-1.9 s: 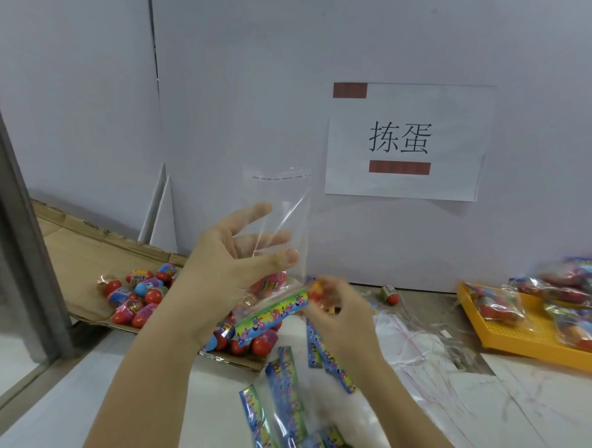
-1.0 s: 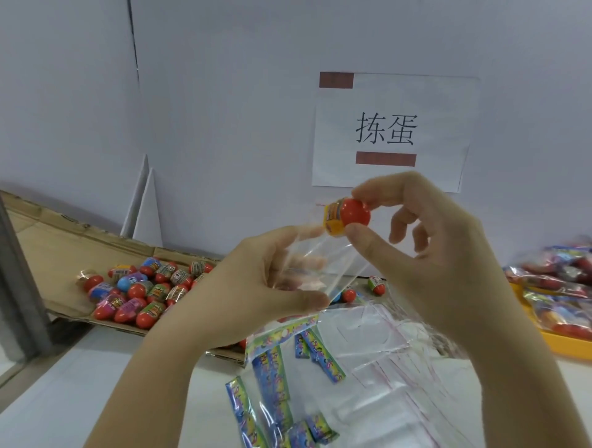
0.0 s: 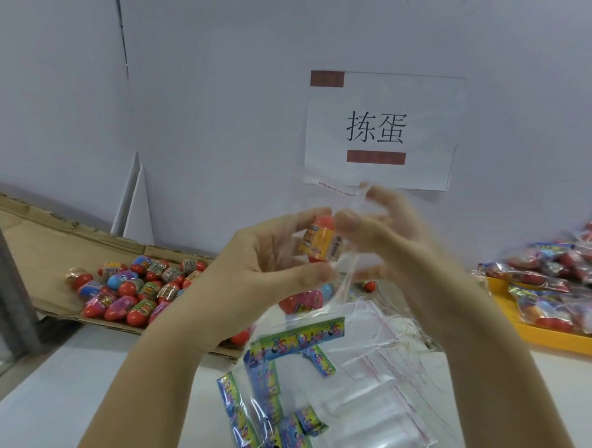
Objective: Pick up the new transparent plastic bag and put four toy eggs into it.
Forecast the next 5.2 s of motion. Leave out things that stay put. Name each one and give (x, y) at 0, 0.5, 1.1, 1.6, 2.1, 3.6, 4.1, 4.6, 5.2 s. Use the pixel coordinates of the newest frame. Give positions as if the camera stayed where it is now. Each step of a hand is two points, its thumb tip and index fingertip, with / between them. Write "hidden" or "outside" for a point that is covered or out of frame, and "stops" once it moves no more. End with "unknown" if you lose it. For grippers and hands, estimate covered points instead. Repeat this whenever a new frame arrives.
clear plastic bag with colorful header: (310, 272) (328, 250) (340, 233) (324, 230) (312, 238) (316, 247) (339, 264) (336, 254) (327, 250)
red toy egg with yellow wrapper: (321, 240) (348, 255) (349, 245) (324, 251) (320, 256) (314, 276) (337, 291) (331, 292) (324, 290)
red toy egg with pink wrapper: (302, 300) (309, 269) (324, 239) (297, 239) (292, 238) (285, 270) (305, 284) (301, 274) (294, 271)
red toy egg with brown and yellow wrapper: hidden hidden hidden hidden hidden (363, 192) (355, 237) (345, 229) (397, 212)
thin adhesive backing strip: (338, 189) (368, 174) (389, 163) (376, 164) (362, 166) hidden hidden hidden hidden
left hand: (328, 276)/(335, 215) (332, 313)/(317, 184) (336, 264)/(335, 222) (316, 278)/(310, 231) (302, 251)/(309, 230) (324, 306)/(326, 240) (348, 310)/(357, 262) (343, 276)/(350, 262) (333, 268)/(341, 241)
right hand: (336, 228)/(340, 178) (332, 209)/(337, 211) (343, 219)/(347, 196) (315, 232)/(310, 193) (318, 246)/(314, 248) (364, 205)/(358, 160) (364, 254)/(353, 209) (341, 239)/(357, 209) (378, 231)/(393, 188)

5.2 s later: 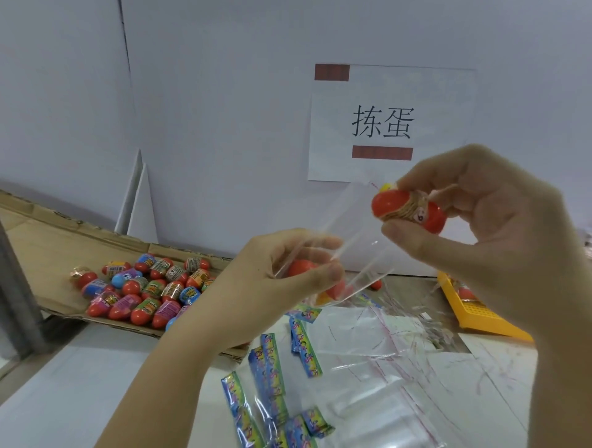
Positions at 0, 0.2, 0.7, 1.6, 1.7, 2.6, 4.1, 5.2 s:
clear plastic bag with colorful header: (333, 249) (329, 249) (215, 219) (266, 232) (278, 242) (316, 265) (272, 238) (313, 269)
red toy egg with yellow wrapper: (330, 291) (325, 290) (226, 241) (267, 265) (276, 274) (310, 303) (283, 263) (317, 299)
red toy egg with pink wrapper: (300, 272) (297, 271) (201, 244) (241, 251) (248, 257) hidden (257, 262) (288, 292)
red toy egg with brown and yellow wrapper: (409, 210) (406, 206) (381, 308) (391, 281) stops
red toy egg with green wrapper: (347, 289) (347, 289) (347, 289) (379, 187) (364, 183) (320, 251) (268, 226) (319, 257)
red toy egg with tan wrapper: hidden hidden (285, 291) (285, 291) hidden hidden (302, 274) (340, 234)
thin adhesive backing strip: hidden hidden (227, 147) (294, 175) (310, 190) hidden (284, 173) hidden
left hand: (340, 269)/(348, 240) (337, 264)/(343, 239) (218, 217)/(226, 207) (269, 245)/(277, 220) (280, 259)/(287, 229) (321, 276)/(332, 266) (277, 225)/(276, 212) (319, 243)/(337, 231)
right hand: (388, 230)/(404, 185) (381, 225)/(391, 188) (366, 302)/(370, 298) (362, 191)/(378, 156) (346, 201)/(385, 152) (309, 258)/(343, 189) (298, 273)/(295, 254) (344, 227)/(339, 218)

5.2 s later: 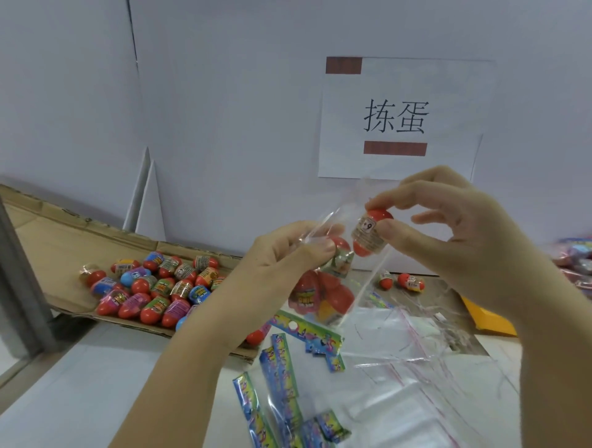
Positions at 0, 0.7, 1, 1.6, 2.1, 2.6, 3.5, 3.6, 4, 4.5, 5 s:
clear plastic bag with colorful header: (331, 268) (339, 261) (344, 254) (343, 241) (336, 255) (345, 251) (343, 289) (343, 289) (344, 298) (313, 296) (257, 296)
red toy egg with yellow wrapper: (336, 300) (350, 292) (360, 278) (354, 272) (354, 283) (368, 277) (362, 314) (360, 319) (346, 325) (329, 324) (265, 320)
red toy egg with pink wrapper: (305, 292) (310, 282) (316, 272) (310, 265) (311, 284) (327, 280) (325, 313) (325, 316) (313, 317) (297, 318) (238, 310)
red toy egg with green wrapper: (335, 256) (337, 250) (341, 237) (333, 226) (321, 246) (333, 241) (341, 278) (344, 283) (347, 289) (317, 285) (258, 285)
red toy egg with tan wrapper: (372, 232) (373, 241) (376, 232) (369, 225) (355, 229) (366, 226) hidden hidden hidden (339, 277) (279, 282)
thin adhesive backing strip: hidden hidden hidden (382, 155) (352, 166) (356, 164) hidden hidden hidden (377, 212) (350, 267)
left hand: (338, 241)/(356, 229) (360, 246)/(355, 214) (364, 268)/(363, 237) (375, 250)/(353, 205) (292, 192)/(311, 187) (309, 208)/(299, 187) (329, 210)/(329, 186) (336, 213)/(339, 188) (352, 223)/(373, 199) (311, 209)/(322, 196) (258, 229)/(264, 220)
right hand: (366, 224)/(360, 214) (363, 242)/(357, 215) (373, 220)/(365, 197) (357, 197)/(353, 210) (355, 193)/(348, 223) (368, 189)/(347, 207) (347, 202)/(335, 189) (349, 201)/(335, 187) (358, 204)/(358, 207) (382, 210)/(384, 213) (361, 266)/(361, 269)

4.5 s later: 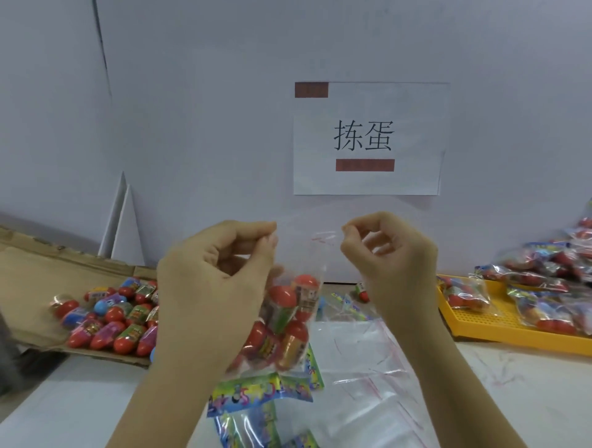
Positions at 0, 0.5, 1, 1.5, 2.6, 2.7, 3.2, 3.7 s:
clear plastic bag with colorful header: (276, 319) (228, 320) (228, 313) (265, 290) (300, 276) (301, 278) (293, 272) (311, 284)
red toy egg with yellow wrapper: (291, 345) (236, 343) (243, 331) (287, 317) (324, 300) (324, 302) (314, 293) (335, 298)
red toy egg with pink wrapper: (260, 342) (208, 335) (213, 328) (245, 319) (284, 301) (284, 306) (276, 291) (297, 305)
red toy egg with green wrapper: (279, 308) (229, 308) (232, 300) (262, 283) (286, 266) (286, 271) (285, 258) (299, 268)
red toy egg with tan wrapper: (305, 297) (253, 303) (256, 292) (293, 268) (317, 253) (314, 257) (315, 246) (328, 252)
thin adhesive backing strip: (340, 231) (325, 283) hidden hidden hidden hidden hidden hidden
left hand: (273, 233)/(279, 222) (228, 252)/(232, 243) (227, 241)/(229, 232) (231, 219)/(232, 199) (264, 248)/(272, 245) (268, 252)/(273, 250) (254, 235)/(253, 231) (268, 250)/(241, 217)
right hand: (345, 229)/(346, 232) (335, 282)/(336, 284) (393, 332)/(383, 323) (312, 253)/(302, 244) (332, 240)/(313, 237) (332, 243)/(314, 237) (339, 231)/(323, 236) (352, 237)/(342, 230)

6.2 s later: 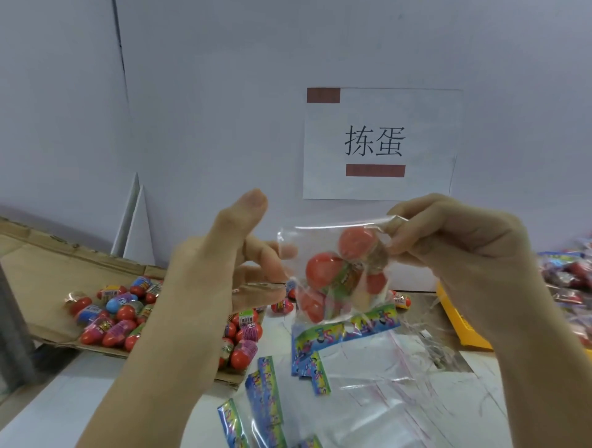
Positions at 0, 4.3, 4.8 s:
clear plastic bag with colorful header: (340, 282) (335, 270) (340, 240)
red toy egg with yellow wrapper: (369, 288) (362, 281) (358, 258)
red toy egg with pink wrapper: (317, 305) (318, 288) (320, 240)
red toy egg with green wrapper: (333, 274) (314, 253) (327, 228)
red toy egg with tan wrapper: (363, 248) (351, 238) (363, 223)
right hand: (384, 251)/(396, 258) (418, 239)/(423, 244) unknown

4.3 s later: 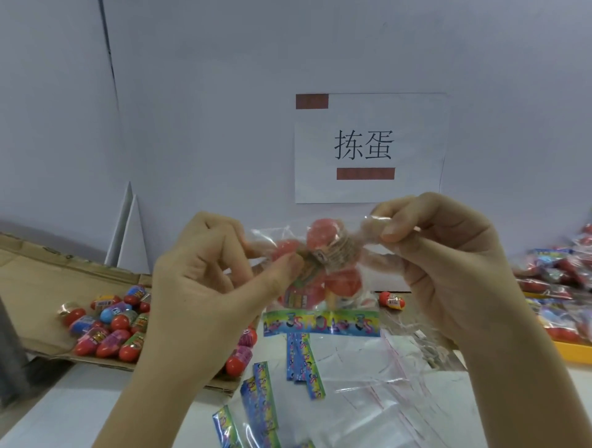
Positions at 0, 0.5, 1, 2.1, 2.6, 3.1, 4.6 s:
clear plastic bag with colorful header: (316, 275) (322, 245) (327, 220) (309, 253) (313, 257) (308, 259) (273, 232)
red toy egg with yellow wrapper: (342, 285) (340, 263) (338, 244) (317, 291) (315, 294) (337, 289) (297, 265)
red toy egg with pink wrapper: (301, 294) (302, 247) (304, 208) (292, 233) (296, 237) (299, 246) (255, 225)
red toy egg with green wrapper: (296, 260) (309, 235) (320, 214) (295, 274) (291, 281) (307, 284) (267, 262)
red toy egg with tan wrapper: (331, 244) (344, 229) (355, 216) (329, 247) (335, 248) (339, 236) (296, 223)

